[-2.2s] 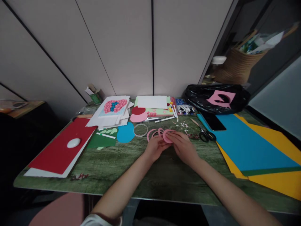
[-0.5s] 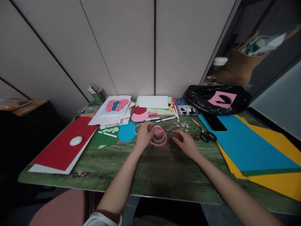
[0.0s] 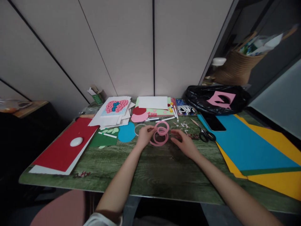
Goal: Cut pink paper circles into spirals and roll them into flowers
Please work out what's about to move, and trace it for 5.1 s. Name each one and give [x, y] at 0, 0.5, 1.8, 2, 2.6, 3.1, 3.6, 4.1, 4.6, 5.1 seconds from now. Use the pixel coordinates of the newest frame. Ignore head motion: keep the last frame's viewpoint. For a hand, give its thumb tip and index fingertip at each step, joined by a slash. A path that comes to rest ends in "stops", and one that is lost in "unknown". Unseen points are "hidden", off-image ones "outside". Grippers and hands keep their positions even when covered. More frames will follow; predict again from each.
pink paper spiral: [160, 134] [169, 136] [165, 138] [165, 138] [167, 137] [169, 140] [168, 139] [169, 140] [172, 136] [171, 136]
left hand: [158, 129]/[158, 129] [166, 134]/[166, 134] [165, 135]/[164, 131] [164, 134]/[163, 129] [163, 132]/[162, 129] [164, 134]/[163, 130] [164, 133]/[163, 130] [164, 133]/[163, 130] [162, 129]/[163, 131] [170, 139]/[170, 134]
right hand: [172, 139]/[171, 132] [175, 134]/[174, 127] [175, 136]/[175, 134] [174, 137]/[173, 137] [176, 135]/[175, 136] [176, 138]/[172, 135] [174, 137]/[173, 129] [172, 140]/[169, 134] [178, 135]/[175, 131] [175, 136]/[175, 134]

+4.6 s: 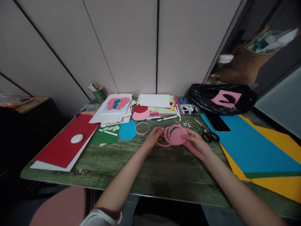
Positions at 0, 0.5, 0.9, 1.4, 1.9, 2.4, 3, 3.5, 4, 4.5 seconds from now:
pink paper spiral: [174, 136] [173, 136] [173, 142] [180, 131] [174, 137] [176, 144] [171, 142] stops
thin roll of tape: [143, 128] [143, 128] [143, 128] [143, 128] [143, 128] [143, 128] [143, 128] [143, 128] [143, 127] [168, 131]
left hand: [164, 129]/[165, 130] [172, 139]/[172, 134] [173, 145]/[172, 145] [170, 132]/[177, 145] [173, 138]/[174, 133] [173, 143]/[175, 141] [169, 139]/[168, 131] [153, 132]/[154, 126] [144, 132]/[148, 131] [170, 139]/[172, 133]
right hand: [181, 135]/[178, 131] [177, 136]/[178, 134] [177, 144]/[175, 140] [187, 130]/[186, 130] [178, 137]/[179, 136] [183, 133]/[178, 126] [177, 137]/[176, 129] [179, 135]/[177, 128] [176, 141]/[170, 136] [178, 137]/[175, 131]

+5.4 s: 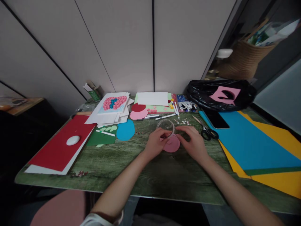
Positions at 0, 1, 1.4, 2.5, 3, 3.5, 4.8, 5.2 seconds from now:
pink paper spiral: [171, 143] [171, 143] [171, 143] [171, 143] [169, 140] [168, 134] [168, 136] [168, 137]
thin roll of tape: [166, 129] [164, 131] [164, 132] [141, 127] stops
left hand: [169, 139]/[173, 133] [169, 140]/[173, 133] [172, 141]/[176, 135] [148, 131]/[151, 128] [170, 134]/[173, 136] [168, 139]/[171, 141] [165, 150]/[168, 143] [165, 151]/[168, 144]
right hand: [177, 136]/[176, 130] [177, 136]/[173, 133] [177, 137]/[176, 137] [185, 131]/[179, 127] [174, 142]/[168, 132] [179, 135]/[179, 135] [179, 142]/[175, 144] [179, 140]/[174, 144]

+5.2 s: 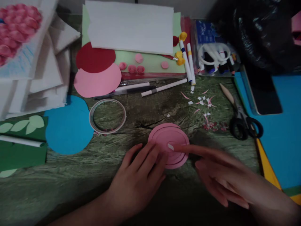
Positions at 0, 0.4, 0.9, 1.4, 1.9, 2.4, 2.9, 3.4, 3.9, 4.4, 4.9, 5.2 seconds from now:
left hand: [161, 173]/[167, 156] [160, 173]/[167, 157] [160, 171]/[167, 157] [161, 171]/[167, 155] [163, 174]/[169, 155] [164, 175]/[169, 155] [164, 174]/[170, 155] [163, 173]/[169, 155] [163, 173]/[169, 156] [164, 168]/[169, 149] stops
right hand: [194, 160]/[176, 148] [193, 157]/[174, 148] [193, 156]/[175, 148] [192, 153]/[173, 147] [192, 155]/[173, 146] [191, 155]/[172, 145] [191, 155]/[171, 147] [192, 155]/[172, 146] [191, 155]/[172, 146] [190, 153]/[172, 145] [193, 155]/[173, 146] [196, 161]/[174, 146]

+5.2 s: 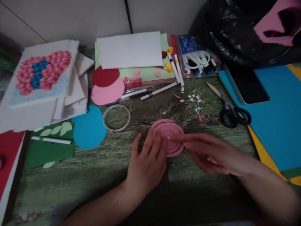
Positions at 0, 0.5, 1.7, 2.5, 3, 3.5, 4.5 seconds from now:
pink paper spiral: [167, 137] [168, 139] [169, 140] [168, 143] [168, 139] [168, 143] [171, 169]
pointed wooden stick: [214, 90] [214, 90] [214, 90] [214, 90] [214, 90] [214, 90] [209, 86]
left hand: [164, 155]/[168, 138] [166, 157]/[169, 140] [163, 157]/[168, 144] [162, 160]/[167, 152] [160, 158]/[168, 149] [153, 151]/[158, 136] [160, 148]/[164, 151]
right hand: [184, 143]/[170, 137] [190, 156]/[178, 134] [171, 155]/[170, 142] [176, 134]/[175, 123] [163, 122]/[163, 113] [162, 123]/[161, 112] [219, 89]/[218, 90]

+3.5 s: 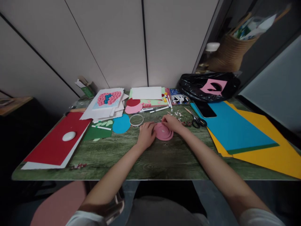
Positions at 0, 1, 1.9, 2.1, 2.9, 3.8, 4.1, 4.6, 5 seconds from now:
pointed wooden stick: [188, 110] [185, 108] [180, 111] [180, 110] [181, 110] [181, 111] [182, 110] stops
left hand: [155, 131]/[158, 124] [157, 118]/[159, 120] [161, 121]/[160, 123] [162, 122]/[161, 124] [164, 122]/[162, 124] [170, 129]/[165, 121] [168, 127]/[165, 121] [166, 126]/[164, 122] [166, 125]/[164, 122]
right hand: [161, 122]/[161, 118] [186, 108]/[188, 109] [181, 104]/[182, 104] [182, 104]/[181, 103] [182, 104]/[180, 102] [182, 106]/[181, 103] [183, 105]/[181, 103] [183, 107]/[182, 103] [181, 108]/[181, 106]

